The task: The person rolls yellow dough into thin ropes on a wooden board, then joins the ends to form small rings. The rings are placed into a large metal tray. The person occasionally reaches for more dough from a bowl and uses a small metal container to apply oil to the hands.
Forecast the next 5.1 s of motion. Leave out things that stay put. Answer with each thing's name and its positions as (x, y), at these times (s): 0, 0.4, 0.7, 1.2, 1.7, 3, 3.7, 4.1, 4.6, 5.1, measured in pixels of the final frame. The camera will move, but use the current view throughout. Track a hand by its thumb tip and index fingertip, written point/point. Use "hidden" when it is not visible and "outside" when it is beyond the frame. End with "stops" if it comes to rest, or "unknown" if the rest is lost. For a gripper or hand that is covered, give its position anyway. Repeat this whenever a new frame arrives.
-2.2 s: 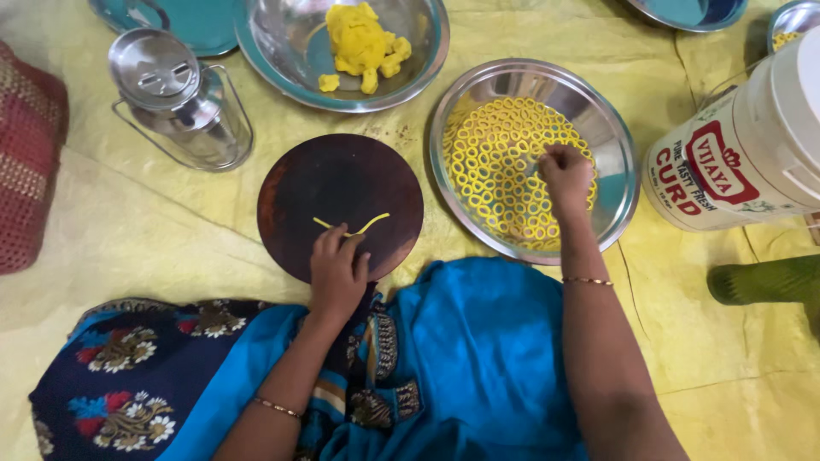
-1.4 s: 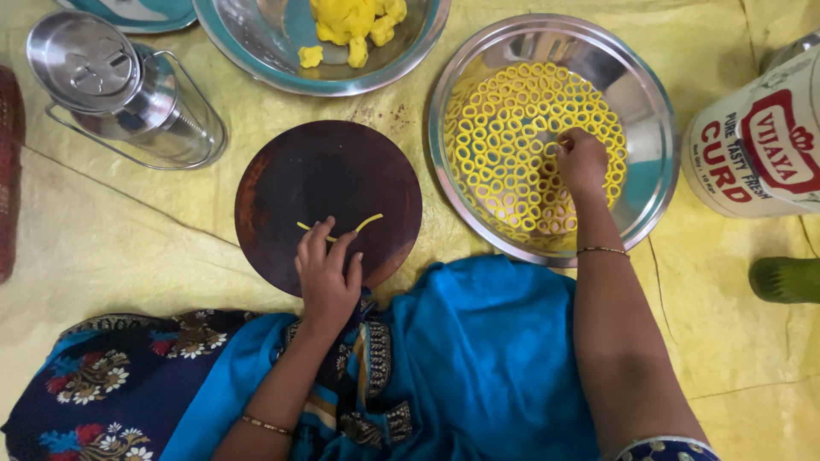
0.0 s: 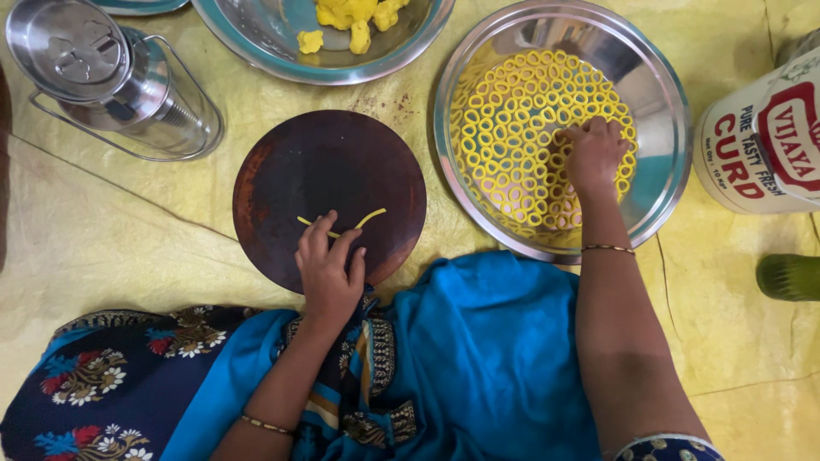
right hand: (577, 147)/(562, 135) (575, 150)/(559, 140) (571, 165)/(557, 148) (586, 151)/(571, 139) (583, 152)/(562, 141) (575, 158)/(558, 146) (572, 160)/(556, 149) (568, 157)/(555, 149) (561, 156)/(555, 150) (563, 152)/(559, 147)

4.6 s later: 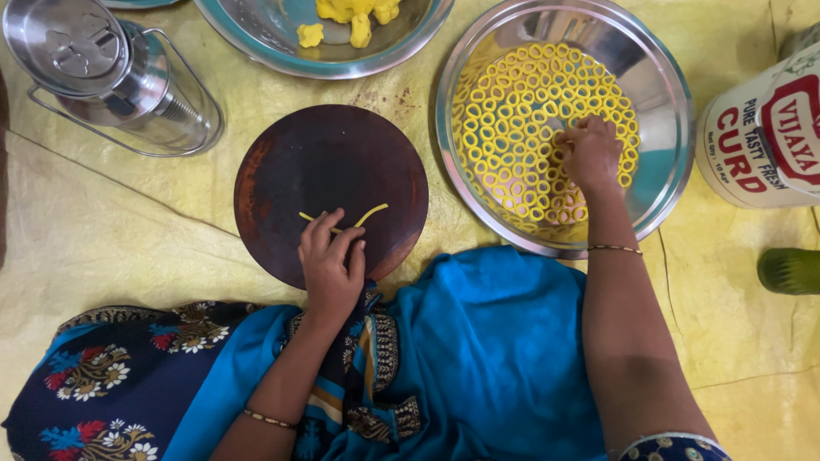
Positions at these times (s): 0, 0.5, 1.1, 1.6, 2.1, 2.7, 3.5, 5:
thin yellow dough piece: (342, 230) (342, 230) (342, 230) (342, 230) (346, 239) (344, 247) (356, 235) (357, 232)
left hand: (360, 244)/(361, 232) (360, 244)/(360, 232) (357, 241)/(359, 231) (354, 241)/(357, 230) (325, 224)/(323, 215) (306, 228)/(302, 220) (350, 241)/(337, 220) (352, 231)/(357, 230)
right hand: (564, 149)/(559, 142) (567, 144)/(563, 139) (591, 147)/(574, 128) (588, 150)/(577, 128) (478, 169)/(472, 154) (389, 229)/(389, 220) (390, 228)/(390, 218) (366, 233)/(377, 208)

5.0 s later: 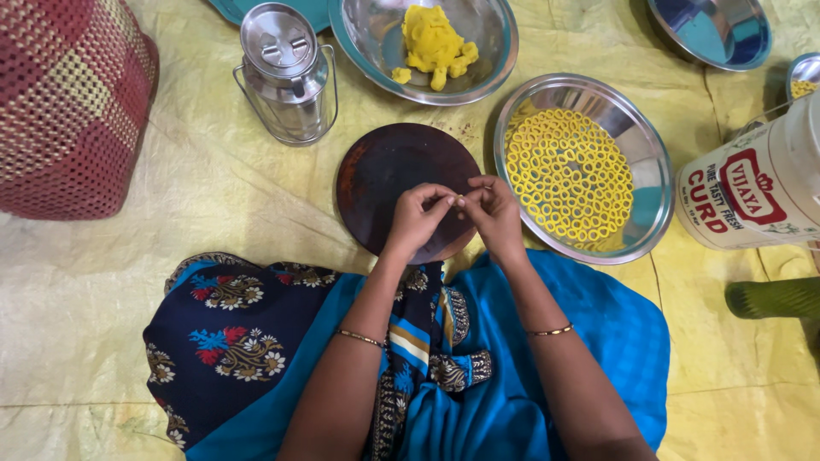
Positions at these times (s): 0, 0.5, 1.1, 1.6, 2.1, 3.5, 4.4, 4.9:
thin yellow dough piece: (457, 199) (448, 201) (432, 224) (429, 230) hidden hidden (420, 209) (420, 209)
small yellow dough ring: hidden hidden (453, 208) (452, 214) (462, 208) (467, 220) (459, 225) (451, 226)
left hand: (452, 198)/(454, 199) (447, 198)/(449, 200) (447, 202)/(451, 209) (449, 206)/(449, 212) (439, 210)/(435, 193) (463, 212)/(467, 220) (456, 222)/(459, 225) (450, 216)/(453, 219)
right hand: (462, 201)/(471, 184) (484, 192)/(480, 188) (459, 210)/(453, 201) (460, 211)/(455, 206) (469, 206)/(464, 199) (478, 220)/(476, 204) (483, 220)/(480, 203) (488, 213)/(483, 202)

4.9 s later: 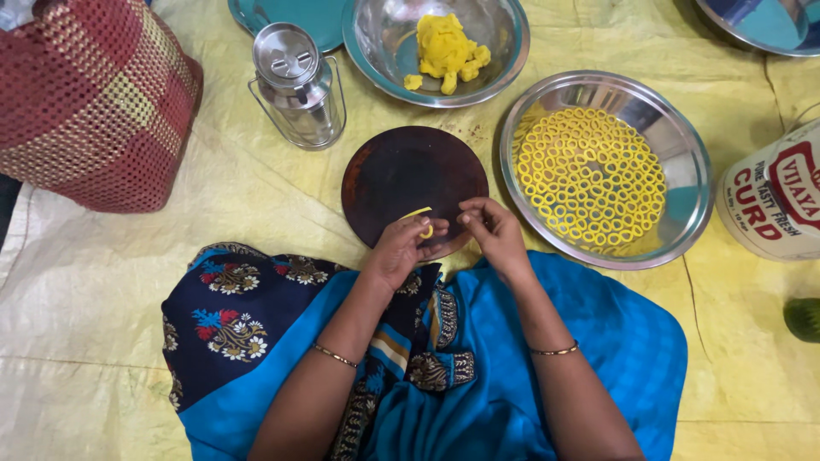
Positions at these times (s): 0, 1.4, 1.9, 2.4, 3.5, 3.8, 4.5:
small yellow dough ring: (427, 230) (437, 223) (439, 218) (462, 209) (611, 166) (608, 169) hidden
left hand: (424, 221)/(429, 223) (427, 223)/(435, 221) (424, 218)/(438, 219) (447, 224)/(455, 218) (434, 211)/(435, 196) (434, 209)/(436, 195) (413, 196)/(414, 187)
right hand: (465, 218)/(462, 208) (461, 222)/(459, 210) (456, 221)/(456, 212) (467, 212)/(467, 203) (610, 166)/(614, 162) (610, 167)/(611, 164) (610, 153)/(608, 145)

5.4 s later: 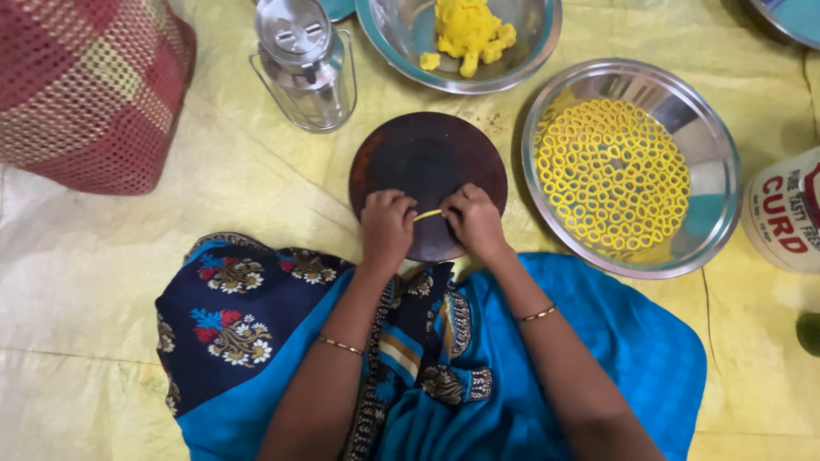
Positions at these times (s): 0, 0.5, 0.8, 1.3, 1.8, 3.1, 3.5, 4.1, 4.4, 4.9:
thin yellow dough piece: (427, 214) (434, 213) (439, 210) (448, 203) (451, 200) (442, 201) (445, 201) (445, 201) (450, 205) (438, 203)
left hand: (412, 214)/(411, 203) (421, 224)/(419, 210) (424, 220)/(422, 209) (441, 218)/(436, 210) (437, 204)/(441, 210) (439, 207)/(441, 205) (442, 208)/(443, 202) (441, 204)/(443, 203) (441, 208)/(444, 205) (427, 200)/(433, 203)
right hand: (447, 215)/(444, 208) (451, 213)/(447, 202) (458, 208)/(456, 199) (463, 204)/(461, 194) (465, 203)/(464, 193) (453, 208)/(455, 192) (452, 208)/(454, 191) (452, 210)/(453, 192) (452, 209)/(455, 188) (468, 193)/(464, 187)

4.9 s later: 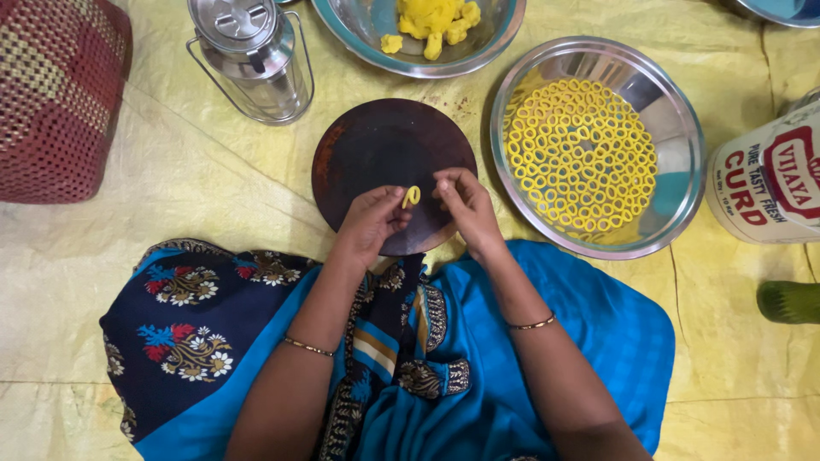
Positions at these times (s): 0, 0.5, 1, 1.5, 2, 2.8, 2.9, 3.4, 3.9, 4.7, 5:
thin yellow dough piece: (411, 196) (417, 209) (416, 205) (420, 213) (428, 202) (423, 220) (422, 218) (416, 208) (408, 210) (402, 195) (408, 196)
left hand: (400, 194)/(406, 197) (410, 205)/(414, 206) (407, 203)/(414, 203) (411, 206)/(412, 209) (411, 207)/(407, 201) (422, 217)/(423, 208) (420, 218)/(419, 212) (410, 203)/(414, 208) (403, 204)/(409, 206) (403, 212)/(404, 193) (408, 215)/(409, 197)
right hand: (441, 186)/(437, 179) (428, 199)/(421, 193) (426, 202)/(420, 191) (423, 214)/(417, 199) (430, 202)/(429, 191) (428, 213)/(421, 193) (433, 210)/(427, 189) (455, 215)/(454, 199) (451, 223)/(451, 208) stops

